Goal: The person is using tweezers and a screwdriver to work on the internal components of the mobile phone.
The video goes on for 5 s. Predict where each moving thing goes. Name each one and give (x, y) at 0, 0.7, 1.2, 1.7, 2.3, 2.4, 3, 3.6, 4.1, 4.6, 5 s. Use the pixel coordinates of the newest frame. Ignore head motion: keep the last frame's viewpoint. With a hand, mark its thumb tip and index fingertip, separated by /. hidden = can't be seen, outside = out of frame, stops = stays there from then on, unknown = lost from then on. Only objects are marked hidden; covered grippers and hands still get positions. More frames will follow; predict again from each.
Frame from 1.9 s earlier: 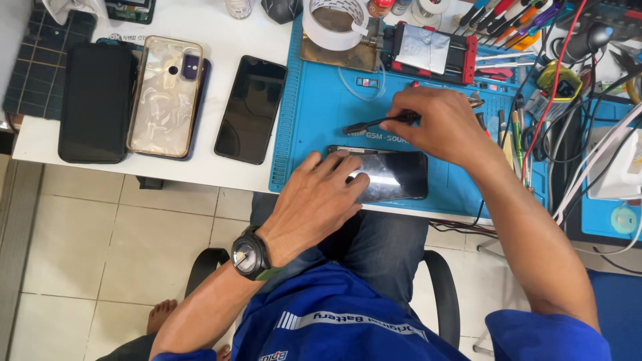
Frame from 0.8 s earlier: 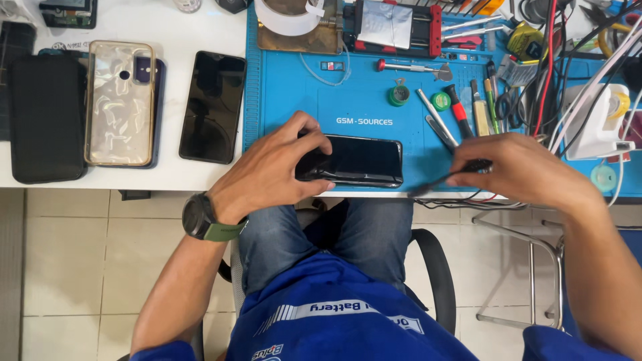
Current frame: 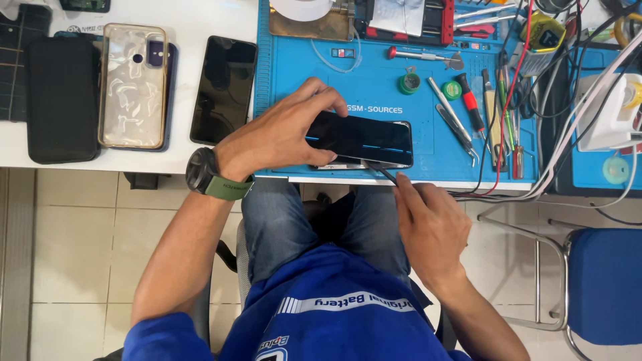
small black cleaning brush: (391, 178) (345, 186) (447, 85) (477, 73) (467, 81) stops
roll of white double-sided tape: (301, 5) (301, 5) (301, 5) (301, 5) outside outside (354, 148) (386, 189) (381, 189) (373, 194) (372, 201)
left hand: (334, 157)/(344, 120) (331, 165)/(346, 118) (332, 172)/(345, 127) (336, 170)/(342, 121) outside (303, 8)/outside (326, 136)/(313, 96) (356, 218)/(411, 145) (362, 223)/(389, 139) (349, 228)/(381, 147) (352, 230)/(364, 172)
right hand: (397, 187)/(399, 176) (352, 193)/(359, 197) (450, 105)/(459, 102) (470, 101)/(482, 91) (438, 123)/(436, 121) (434, 128)/(432, 122) (380, 188)/(354, 141) (415, 179)/(410, 187) (416, 175)/(375, 180) (402, 180)/(367, 180) (398, 185)/(367, 189)

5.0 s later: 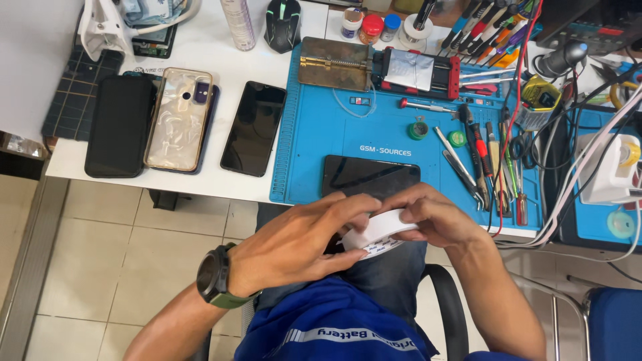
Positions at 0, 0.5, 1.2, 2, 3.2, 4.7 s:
roll of white double-sided tape: (379, 233) (352, 316) (348, 312) (342, 267) (334, 117) (331, 120)
black-handled scissors: (523, 145) (523, 145) (526, 154) (520, 161) (624, 188) (393, 114)
left hand: (359, 257)/(373, 204) (350, 301)/(345, 301) (347, 265)/(341, 278) (359, 223)/(356, 228) (333, 70)/(330, 80) (336, 72)/(332, 81)
right hand: (404, 220)/(376, 222) (357, 278)/(356, 297) (513, 160)/(517, 152) (504, 169)/(518, 168) (565, 201)/(571, 166) (411, 134)/(394, 113)

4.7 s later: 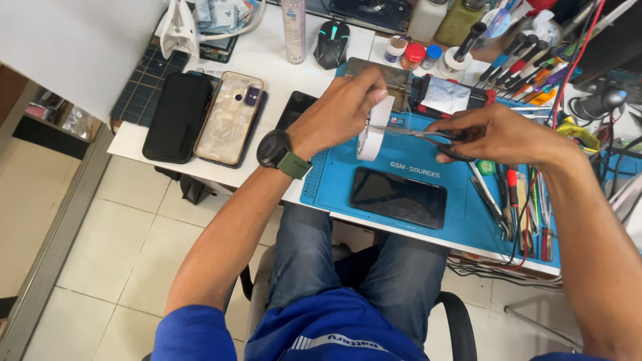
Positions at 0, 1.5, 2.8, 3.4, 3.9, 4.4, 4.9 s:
roll of white double-sided tape: (372, 133) (375, 131) (362, 60) (380, 62) stops
black-handled scissors: (429, 135) (422, 134) (608, 203) (469, 174) (458, 168) (454, 167) (452, 166)
white tape piece: hidden hidden (399, 58) (436, 88) (449, 111) stops
left hand: (382, 91)/(377, 99) (382, 84)/(377, 93) (386, 84)/(411, 50) (434, 97)/(429, 52) (443, 116)/(425, 47) (443, 115)/(428, 56) (442, 114)/(426, 63)
right hand: (444, 156)/(428, 136) (441, 152)/(428, 134) (597, 219)/(614, 202) (466, 207)/(453, 175) (452, 200)/(442, 171) (443, 198)/(441, 174) (442, 197)/(441, 175)

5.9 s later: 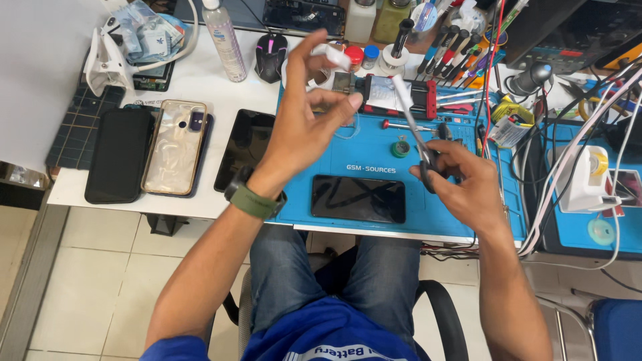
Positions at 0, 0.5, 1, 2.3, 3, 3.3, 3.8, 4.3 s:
black-handled scissors: (420, 143) (376, 135) (455, 128) (508, 184) stops
black curved-tip tweezers: (445, 194) (445, 194) (445, 194) (445, 194) (439, 188) (476, 197) (371, 179) (380, 187)
white tape piece: (334, 56) (321, 51) (330, 42) (327, 102) (321, 151) (341, 154) (343, 156) (356, 161)
narrow white tape strip: (402, 92) (340, 103) (328, 90) (319, 86) stops
left hand: (356, 99)/(323, 42) (330, 91)/(316, 30) (323, 68)/(336, 15) (328, 126)/(304, 74) (308, 149)/(309, 144) (326, 157)/(329, 153) (329, 159)/(331, 157) (329, 161)/(321, 140)
right hand: (421, 171)/(425, 146) (389, 153)/(384, 132) (458, 158)/(465, 142) (484, 188)/(493, 182) (447, 196)/(450, 194) (499, 190)/(486, 184) (373, 181)/(366, 176) (384, 188)/(378, 186)

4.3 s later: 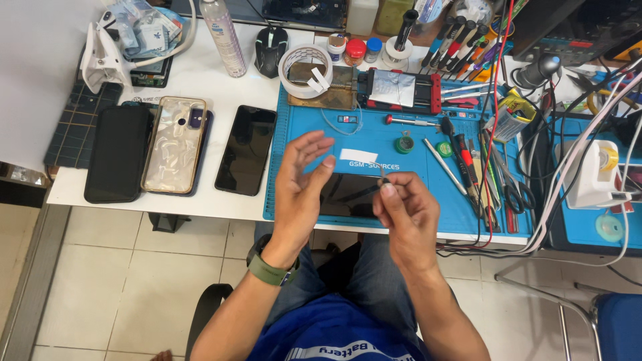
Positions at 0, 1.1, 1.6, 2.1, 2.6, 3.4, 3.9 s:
green-backed smartphone with loose black screen: (351, 196) (413, 167) (407, 151) (369, 156) (374, 162) (370, 168) (369, 169)
black curved-tip tweezers: (383, 183) (431, 143) (434, 154) (463, 183) (459, 187) stops
white tape piece: (358, 156) (427, 113) (437, 118) (479, 137) (478, 141) (473, 142) (471, 143)
left hand: (331, 157)/(322, 135) (426, 197)/(415, 116) (408, 166)/(396, 125) (326, 124)/(383, 127) (326, 125)/(395, 137) (337, 134)/(388, 140) (337, 132)/(391, 143)
right hand: (387, 184)/(382, 182) (426, 157)/(424, 150) (432, 158)/(428, 154) (471, 173)/(467, 171) (470, 176)/(467, 173) (465, 178)/(463, 174) (465, 178)/(462, 175)

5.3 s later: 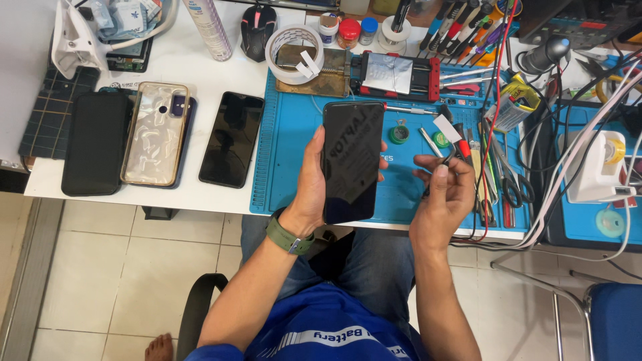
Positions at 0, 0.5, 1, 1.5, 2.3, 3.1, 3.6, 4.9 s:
green-backed smartphone with loose black screen: (352, 161) (370, 125) (382, 132) (382, 142) (374, 134) (360, 142) (358, 155) (365, 205)
black curved-tip tweezers: (439, 170) (414, 141) (422, 147) (425, 150) (430, 128) (419, 147) (420, 168) hidden
white tape piece: (447, 128) (416, 95) (434, 96) (439, 101) (409, 101) (382, 120) (385, 147) (446, 226)
left hand: (325, 120)/(379, 135) (359, 138)/(356, 96) (378, 154)/(363, 101) (385, 163)/(369, 107) (363, 156)/(358, 107) (349, 149)/(363, 115) (339, 163)/(361, 133) (326, 223)/(385, 177)
right hand: (444, 165)/(442, 159) (418, 139)/(412, 130) (428, 144)/(420, 135) (431, 148)/(424, 140) (435, 136)/(434, 123) (415, 146)/(418, 134) (414, 170)/(419, 157) (466, 220)/(465, 203)

